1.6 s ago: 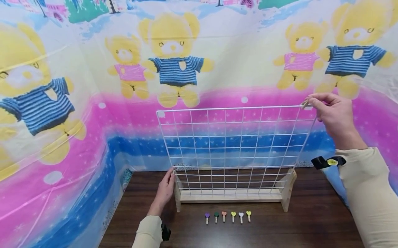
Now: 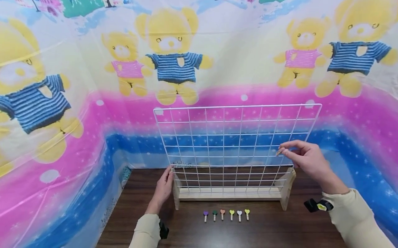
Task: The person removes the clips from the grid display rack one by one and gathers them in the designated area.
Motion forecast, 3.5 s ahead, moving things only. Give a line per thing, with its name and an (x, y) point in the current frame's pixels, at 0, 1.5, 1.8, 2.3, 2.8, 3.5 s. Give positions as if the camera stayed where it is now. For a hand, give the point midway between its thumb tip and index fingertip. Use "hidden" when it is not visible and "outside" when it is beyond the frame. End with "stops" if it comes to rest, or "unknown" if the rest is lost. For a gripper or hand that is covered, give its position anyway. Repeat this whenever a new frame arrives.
small wooden clip: (279, 152) (257, 209) (257, 212) stops
right hand: (273, 149) (248, 201) (249, 204) stops

